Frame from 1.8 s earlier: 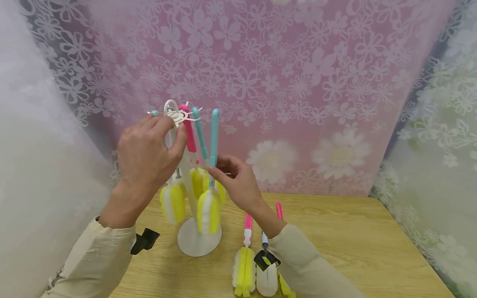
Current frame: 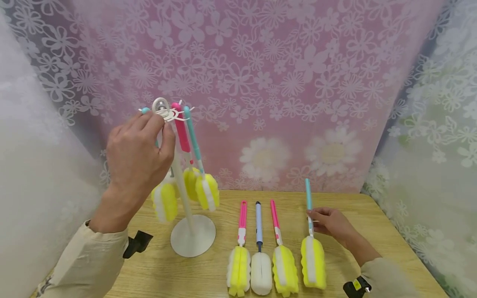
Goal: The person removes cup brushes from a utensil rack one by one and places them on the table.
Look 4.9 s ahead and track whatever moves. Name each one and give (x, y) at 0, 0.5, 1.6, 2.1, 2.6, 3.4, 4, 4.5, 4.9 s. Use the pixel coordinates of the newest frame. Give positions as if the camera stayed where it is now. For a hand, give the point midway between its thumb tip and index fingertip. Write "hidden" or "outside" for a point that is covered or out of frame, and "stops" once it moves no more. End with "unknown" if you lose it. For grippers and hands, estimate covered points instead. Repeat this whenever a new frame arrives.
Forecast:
yellow sponge brush with teal handle: (311, 230) (305, 240) (304, 247) (303, 247) (302, 248) (305, 243) stops
left hand: (168, 130) (169, 130) (170, 132) (168, 131) (168, 130) (163, 129) (159, 126) (172, 131) (172, 129)
right hand: (312, 212) (304, 224) (302, 233) (300, 232) (301, 232) (310, 220) (298, 209) (284, 206) (269, 199)

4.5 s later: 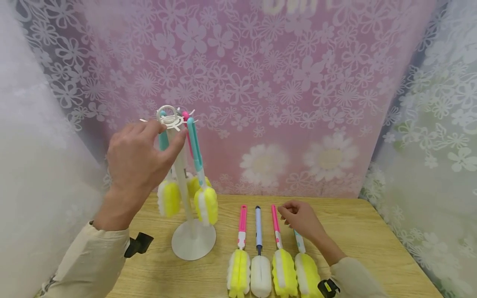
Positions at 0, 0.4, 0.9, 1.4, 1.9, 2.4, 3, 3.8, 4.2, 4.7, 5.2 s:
yellow sponge brush with teal handle: (200, 173) (200, 173) (200, 173) (199, 171) (199, 172) (219, 162) (289, 161) (341, 209) (336, 230) (330, 236) (320, 241)
right hand: (283, 208) (268, 201) (221, 172) (200, 165) (200, 168) (220, 159) (295, 153) (346, 197) (337, 215) (330, 222) (324, 228)

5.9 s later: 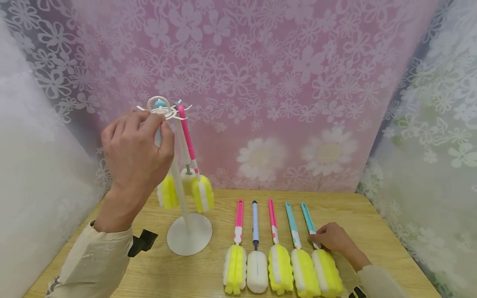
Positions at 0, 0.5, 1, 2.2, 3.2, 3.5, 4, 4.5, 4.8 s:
yellow sponge brush with pink handle: (194, 161) (194, 161) (194, 161) (194, 161) (185, 169) (192, 166) (235, 156) (312, 161) (345, 178)
right hand: (317, 241) (316, 241) (322, 232) (248, 184) (190, 162) (197, 159) (239, 150) (315, 155) (348, 170)

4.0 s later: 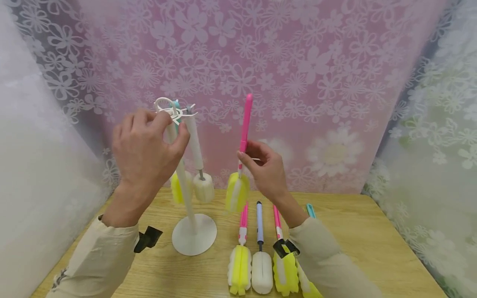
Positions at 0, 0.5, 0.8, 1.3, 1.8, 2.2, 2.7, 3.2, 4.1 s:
yellow sponge brush with pink handle: (242, 156) (319, 161) (352, 178) (365, 209) (356, 237) (345, 241) (342, 244) stops
right hand: (244, 150) (321, 156) (354, 170) (366, 194) (354, 219) (346, 226) (342, 230) (341, 234) (342, 228)

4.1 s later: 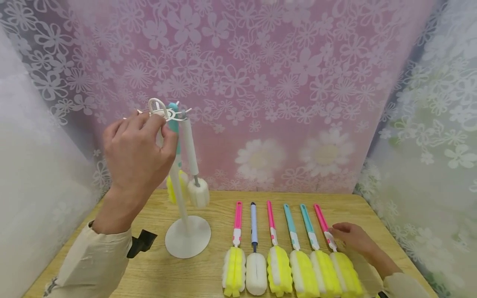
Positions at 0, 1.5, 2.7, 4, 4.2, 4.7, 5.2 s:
white sponge brush with white handle: (192, 161) (192, 161) (191, 169) (269, 156) (294, 157) (351, 169) (369, 212)
left hand: (169, 125) (170, 128) (170, 126) (163, 130) (162, 129) (160, 130) (170, 130)
right hand: (335, 227) (248, 180) (193, 169) (269, 154) (295, 155) (352, 165) (369, 198)

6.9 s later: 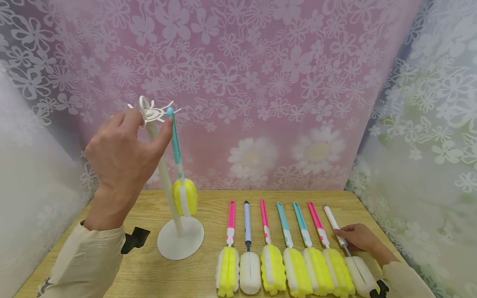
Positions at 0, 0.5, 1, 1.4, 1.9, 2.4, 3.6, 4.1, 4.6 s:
yellow sponge brush with teal handle: (179, 166) (179, 166) (179, 166) (179, 166) (179, 166) (179, 166) (179, 170) (211, 161) (283, 154)
right hand: (341, 232) (349, 221) (330, 201) (298, 189) (253, 185) (204, 172) (181, 169) (214, 159) (284, 151)

